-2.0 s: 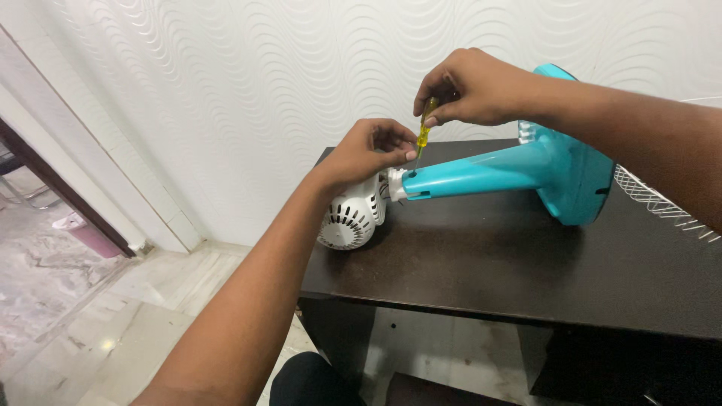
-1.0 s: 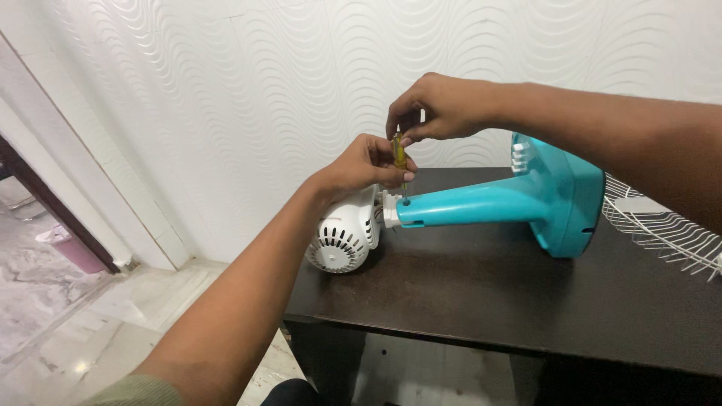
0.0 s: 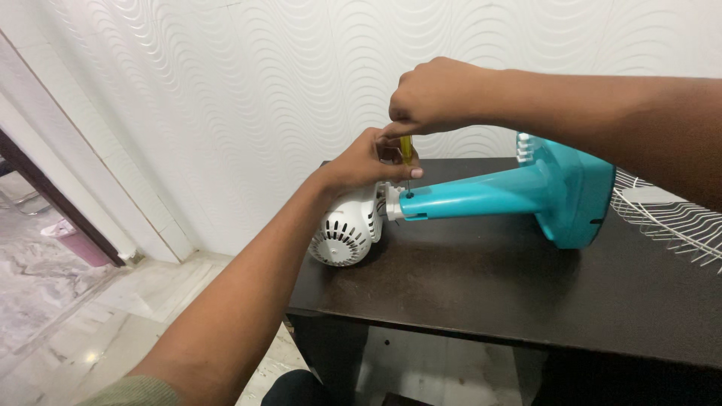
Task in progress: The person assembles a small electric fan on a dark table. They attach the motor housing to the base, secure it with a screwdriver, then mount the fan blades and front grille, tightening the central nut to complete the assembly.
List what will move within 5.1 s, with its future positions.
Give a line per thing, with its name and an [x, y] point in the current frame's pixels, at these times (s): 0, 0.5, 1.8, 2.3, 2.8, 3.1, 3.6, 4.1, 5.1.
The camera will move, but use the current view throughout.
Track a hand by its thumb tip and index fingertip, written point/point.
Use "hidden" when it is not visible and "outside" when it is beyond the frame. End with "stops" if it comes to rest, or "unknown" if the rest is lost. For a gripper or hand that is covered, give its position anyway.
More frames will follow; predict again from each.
yellow screwdriver: [406, 150] [408, 150] [409, 154] [420, 150] [527, 77] [610, 120] [576, 190] [595, 198] [631, 234]
turquoise fan stand with white motor: [479, 195] [479, 195] [479, 195] [479, 195] [479, 195] [487, 190] [458, 209] [469, 197] [467, 195]
left hand: [418, 177]/[415, 163] [421, 178]/[420, 163] [422, 180]/[422, 169] [422, 179]/[430, 158] [363, 176]/[327, 150] [356, 193]/[317, 184] [348, 179]/[356, 160] [376, 162]/[359, 164] [456, 132]/[446, 117]
right hand: [390, 140]/[422, 121] [402, 137]/[420, 125] [396, 140]/[425, 126] [412, 131]/[437, 120] [527, 87]/[536, 84] [650, 131]/[619, 147] [516, 251]/[565, 193] [524, 247]/[587, 196] [624, 242]/[601, 220]

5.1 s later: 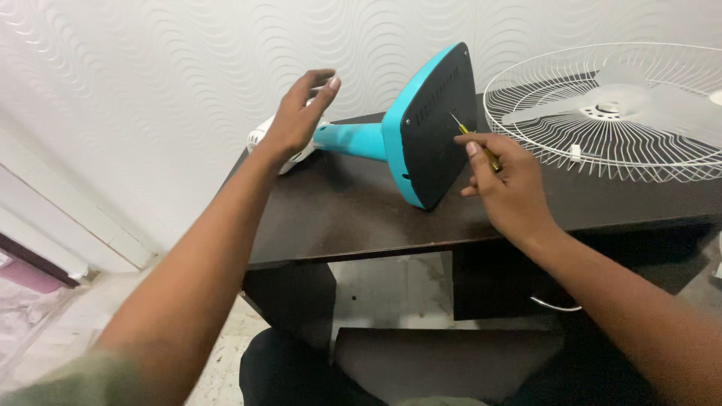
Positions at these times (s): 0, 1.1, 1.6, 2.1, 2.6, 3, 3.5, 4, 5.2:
yellow screwdriver: [474, 141] [460, 122] [451, 122] [475, 115] [518, 58] [506, 65] [517, 65] [489, 65] [506, 147]
turquoise fan stand with white motor: [363, 140] [348, 134] [346, 131] [340, 128] [354, 142] [357, 147] [363, 150] [369, 158] [370, 155]
left hand: [335, 84]/[333, 74] [416, 140]/[412, 75] [420, 132]/[415, 76] [416, 123]/[404, 84] [449, 67]/[461, 49] [448, 67]/[465, 58] stops
right hand: [468, 148]/[455, 135] [450, 133]/[444, 120] [443, 131]/[444, 121] [482, 120]/[480, 123] [502, 64]/[501, 59] [488, 72]/[487, 67] [496, 69]/[494, 68] [498, 67]/[497, 78] [495, 156]/[496, 145]

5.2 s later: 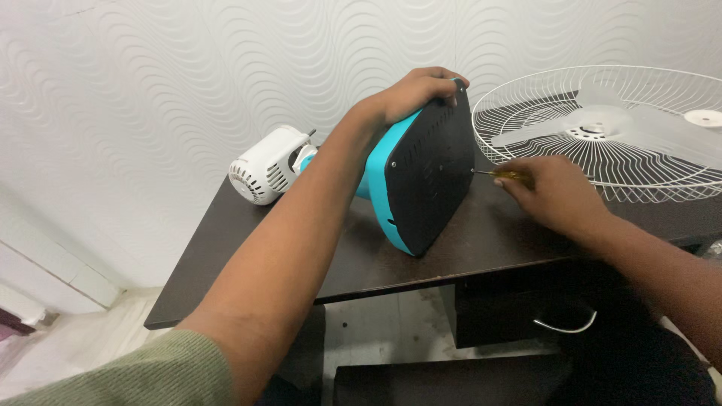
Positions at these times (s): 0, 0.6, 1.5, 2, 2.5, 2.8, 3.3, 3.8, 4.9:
yellow screwdriver: [507, 175] [508, 179] [492, 177] [491, 180] [496, 180] [490, 178] [506, 181] [487, 180] [462, 167]
turquoise fan stand with white motor: [367, 184] [365, 185] [369, 188] [368, 186] [368, 185] [369, 186] [369, 187] [372, 188] [370, 163]
left hand: [449, 100]/[463, 89] [450, 101]/[462, 90] [453, 98]/[467, 88] [451, 104]/[462, 97] [450, 105]/[464, 92] [450, 107]/[462, 91] [449, 105]/[462, 92] [454, 101]/[464, 100] [280, 151]/[264, 160]
right hand: [496, 184]/[495, 173] [501, 182]/[498, 175] [497, 175]/[499, 182] [490, 183]/[495, 188] [490, 187]/[495, 178] [494, 181]/[502, 187] [494, 182]/[499, 179] [490, 181]/[498, 191] [414, 204]/[458, 132]

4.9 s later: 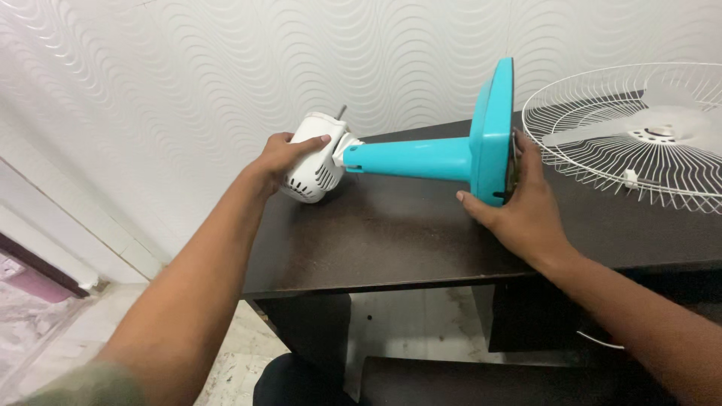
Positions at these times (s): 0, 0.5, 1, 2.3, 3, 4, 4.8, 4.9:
yellow screwdriver: [516, 167] [529, 164] [550, 97] [550, 164] outside hidden [469, 213] [463, 214]
turquoise fan stand with white motor: [415, 158] [414, 144] [416, 151] [429, 145] stops
translucent fan blade: [663, 122] [663, 122] [663, 122] [663, 122] [671, 124] hidden [425, 208] [422, 202]
left hand: [325, 140]/[308, 149] [326, 174]/[267, 151] [326, 178]/[270, 151] [334, 163]/[276, 138] [288, 129]/[253, 118] [309, 139]/[293, 130] [317, 143]/[276, 94] [315, 144]/[276, 94]
right hand: [460, 202]/[513, 129] [483, 179]/[514, 129] [514, 124]/[547, 127] [509, 186]/[557, 139] [671, 149]/[710, 111] [692, 105]/[709, 67] [454, 235]/[444, 198] [447, 228]/[440, 195]

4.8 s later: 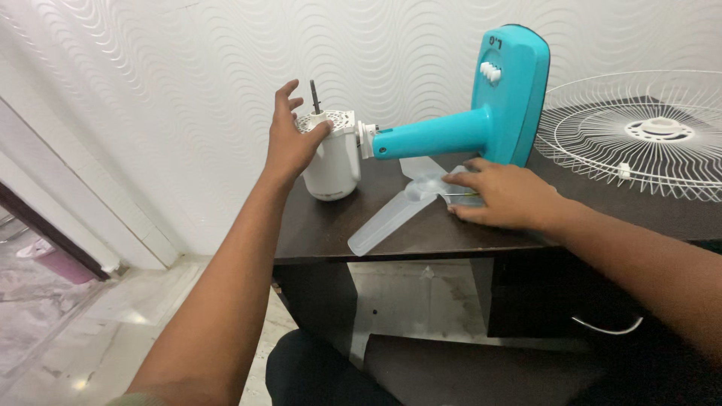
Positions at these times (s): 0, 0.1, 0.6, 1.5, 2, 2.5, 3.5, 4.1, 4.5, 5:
yellow screwdriver: [467, 194] [462, 195] [697, 82] [680, 108] outside [702, 110] outside [635, 170] [554, 149] [420, 115]
white wire fan grille: [658, 133] [658, 133] [658, 133] [658, 133] [658, 133] [658, 133] [658, 133] [660, 2] [519, 45] [287, 116]
white ring nut: [663, 125] [663, 125] hidden hidden hidden [660, 115] [480, 221] stops
small white knob with bolt: [624, 170] [624, 170] [624, 170] hidden hidden [552, 171] [444, 216] stops
left hand: [329, 125]/[293, 80] [328, 127]/[294, 80] [345, 98]/[325, 63] [659, 167]/[671, 153] [657, 154]/[661, 145] [545, 195]/[552, 179] [411, 193]/[412, 177] [331, 142]/[276, 86] [340, 156]/[298, 111] [342, 159]/[318, 130]
right hand: [453, 213]/[445, 180] [446, 207]/[442, 178] [668, 105]/[662, 115] [669, 131]/[685, 123] outside [660, 137]/[676, 138] [698, 213]/[702, 188] [705, 139]/[706, 127] [567, 32]/[556, 26] [410, 138]/[401, 126]

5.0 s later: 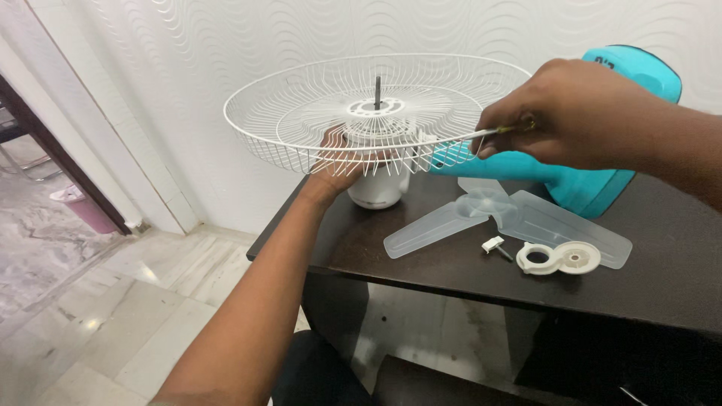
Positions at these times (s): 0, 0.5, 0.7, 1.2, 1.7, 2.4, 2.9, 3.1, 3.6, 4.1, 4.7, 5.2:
yellow screwdriver: [504, 130] [529, 138] [543, 131] [540, 75] [537, 85] [542, 64] [519, 53] [516, 56] [512, 82] [590, 208] [581, 242] [589, 206]
turquoise fan stand with white motor: [491, 164] [501, 159] [502, 161] [499, 156] [485, 156] [496, 153] [497, 151] [498, 152] [497, 152] [507, 151] stops
white ring nut: [537, 258] [537, 258] [537, 258] [537, 258] [537, 258] [537, 258] [537, 258] [537, 258] [537, 258] [537, 258] [539, 249] [548, 206]
left hand: [393, 159]/[369, 124] [394, 171]/[353, 128] [394, 171]/[354, 127] [394, 172]/[355, 129] [394, 172]/[358, 128] [395, 172]/[355, 126] [391, 171]/[363, 122] [386, 174]/[356, 128] [383, 177]/[357, 130] [385, 182]/[347, 136] [370, 198]/[337, 144] [287, 202]/[267, 150]
right hand: [487, 153]/[478, 138] [510, 162]/[496, 146] [523, 155]/[503, 137] [531, 86]/[539, 105] [520, 106]/[504, 103] [527, 87]/[505, 90] [511, 66]/[505, 78] [506, 65]/[500, 78] [506, 95]/[516, 77] [543, 234]/[548, 215] [555, 273]/[547, 240] [550, 234]/[543, 213]

